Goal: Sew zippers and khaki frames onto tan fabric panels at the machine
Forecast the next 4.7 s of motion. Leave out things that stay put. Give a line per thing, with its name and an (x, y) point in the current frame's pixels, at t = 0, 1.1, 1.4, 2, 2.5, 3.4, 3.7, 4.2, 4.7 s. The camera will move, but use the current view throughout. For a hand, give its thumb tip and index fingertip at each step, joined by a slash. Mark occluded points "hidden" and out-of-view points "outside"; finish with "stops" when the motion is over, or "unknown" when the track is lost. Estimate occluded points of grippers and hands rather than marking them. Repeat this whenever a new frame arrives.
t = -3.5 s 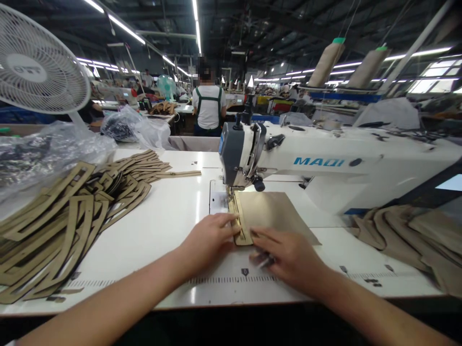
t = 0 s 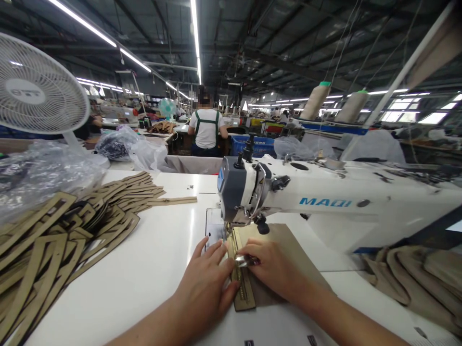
tan fabric panel with khaki zipper frame: (278, 259) (264, 267) (264, 263) (262, 259) (251, 244) (262, 249) stops
small thread snips: (245, 260) (253, 265) (255, 265) (278, 319) hidden hidden hidden hidden (284, 284)
left hand: (236, 284)/(238, 272) (237, 288)/(235, 262) (238, 289)/(235, 265) (229, 288)/(240, 272) (242, 251)/(241, 261) (231, 258)/(239, 258) (240, 276)/(247, 267) (242, 269)/(245, 273) (247, 272)/(248, 266)
right hand: (253, 261)/(239, 262) (257, 269)/(241, 266) (257, 268)/(246, 270) (263, 305)/(247, 284) (258, 248)/(258, 255) (272, 267)/(261, 274) (281, 273)/(261, 275) (286, 281)/(259, 274) (275, 277)/(263, 275)

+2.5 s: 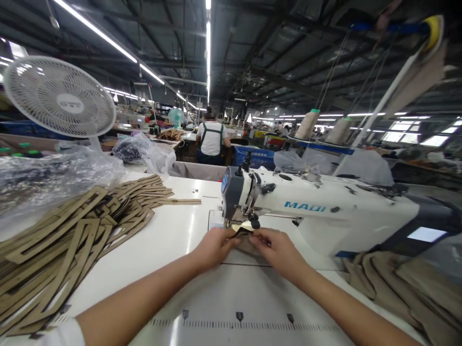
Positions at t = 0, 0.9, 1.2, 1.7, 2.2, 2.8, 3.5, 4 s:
tan fabric panel with khaki zipper frame: (246, 237) (255, 241) (254, 242) (254, 244) (255, 244) (256, 246) (256, 243) (261, 248)
left hand: (238, 242)/(237, 250) (230, 246)/(236, 247) (236, 262)/(242, 255) (238, 257)/(240, 260) (242, 261)/(243, 255) (243, 261)/(242, 263) (237, 259)/(236, 261) (235, 260)/(232, 265)
right hand: (252, 241)/(251, 247) (262, 256)/(253, 262) (269, 262)/(253, 263) (273, 267)/(251, 260) (264, 263)/(254, 262) (248, 274)/(250, 264) (254, 265)/(253, 271) (258, 268)/(253, 278)

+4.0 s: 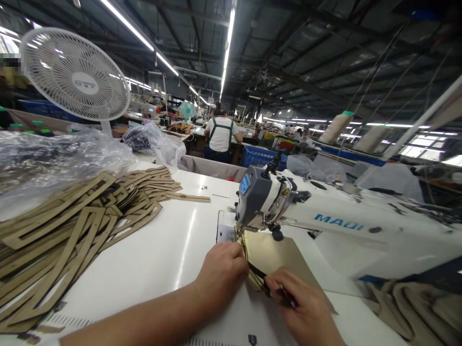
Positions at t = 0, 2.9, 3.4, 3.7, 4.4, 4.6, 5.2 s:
tan fabric panel with khaki zipper frame: (280, 261) (286, 272) (308, 314) (315, 340) (299, 341) (297, 341) (302, 334)
small thread snips: (286, 295) hidden hidden (296, 291) (276, 300) (279, 302) (284, 273)
left hand: (247, 270)/(244, 276) (251, 288)/(256, 255) (262, 340)/(277, 330) unknown

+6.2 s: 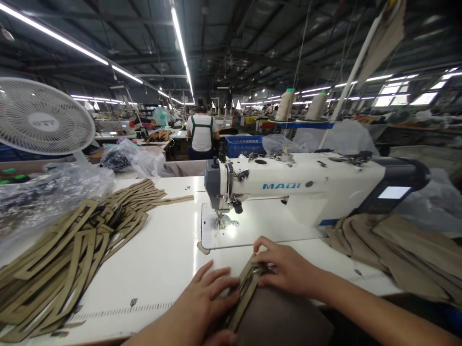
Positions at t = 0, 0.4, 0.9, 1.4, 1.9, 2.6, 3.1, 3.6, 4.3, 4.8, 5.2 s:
tan fabric panel with khaki zipper frame: (278, 312) (238, 323) outside outside outside outside outside outside (206, 345) (204, 344) (203, 333)
small thread snips: (267, 268) (276, 283) (272, 303) (255, 313) (210, 328) (213, 299) (212, 297) (211, 295) (208, 315) (204, 317) (204, 318)
left hand: (233, 343)/(248, 300) (209, 320)/(211, 296) outside/(197, 328) outside/(178, 312) (147, 315)/outside (154, 331)/outside (152, 316)/(170, 307) unknown
right hand: (263, 284)/(254, 272) (272, 285)/(267, 292) (252, 317)/(258, 314) (227, 318)/(237, 334) outside/(185, 268) (191, 313)/(192, 322) unknown

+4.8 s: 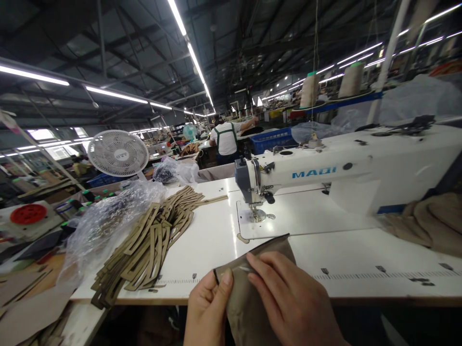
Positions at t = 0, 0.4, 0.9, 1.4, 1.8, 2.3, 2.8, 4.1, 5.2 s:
tan fabric panel with khaki zipper frame: (251, 288) (250, 284) (255, 276) (256, 275) (259, 274) (260, 282) (262, 278) (268, 275) (277, 271)
small thread snips: (248, 271) (249, 274) (249, 269) (250, 269) (252, 269) (266, 262) (260, 272) (252, 276) (249, 276)
left hand: (237, 273)/(240, 264) (234, 276)/(237, 266) (237, 275)/(240, 262) (236, 275)/(239, 266) (240, 272)/(243, 262) (243, 273)/(248, 265) (243, 274)/(244, 263) (247, 279)/(248, 263) (245, 278)/(252, 266)
right hand: (260, 274)/(249, 257) (255, 277)/(247, 258) (257, 276)/(250, 258) (259, 276)/(252, 259) (261, 275)/(256, 258) (270, 269)/(259, 261) (269, 277)/(259, 261) (262, 282)/(253, 265) (256, 283)/(253, 267)

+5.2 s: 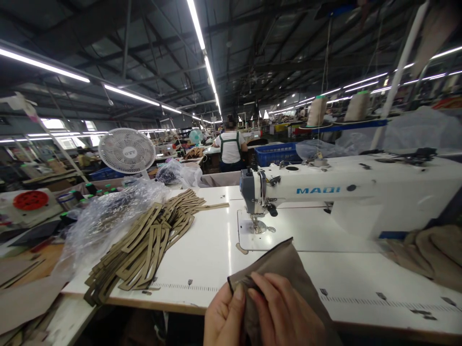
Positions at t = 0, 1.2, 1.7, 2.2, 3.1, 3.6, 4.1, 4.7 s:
tan fabric panel with khaki zipper frame: (278, 284) (276, 283) (261, 298) (261, 295) (263, 293) (262, 292) (264, 297) (262, 314)
small thread snips: (250, 285) (246, 285) (259, 281) (255, 291) (254, 291) (252, 291) (264, 298) hidden
right hand: (257, 294)/(254, 277) (254, 296)/(251, 279) (266, 294)/(258, 279) (261, 298)/(254, 285) (259, 301)/(255, 285) (258, 301)/(254, 285) (258, 296)/(253, 285) (267, 278)/(259, 272)

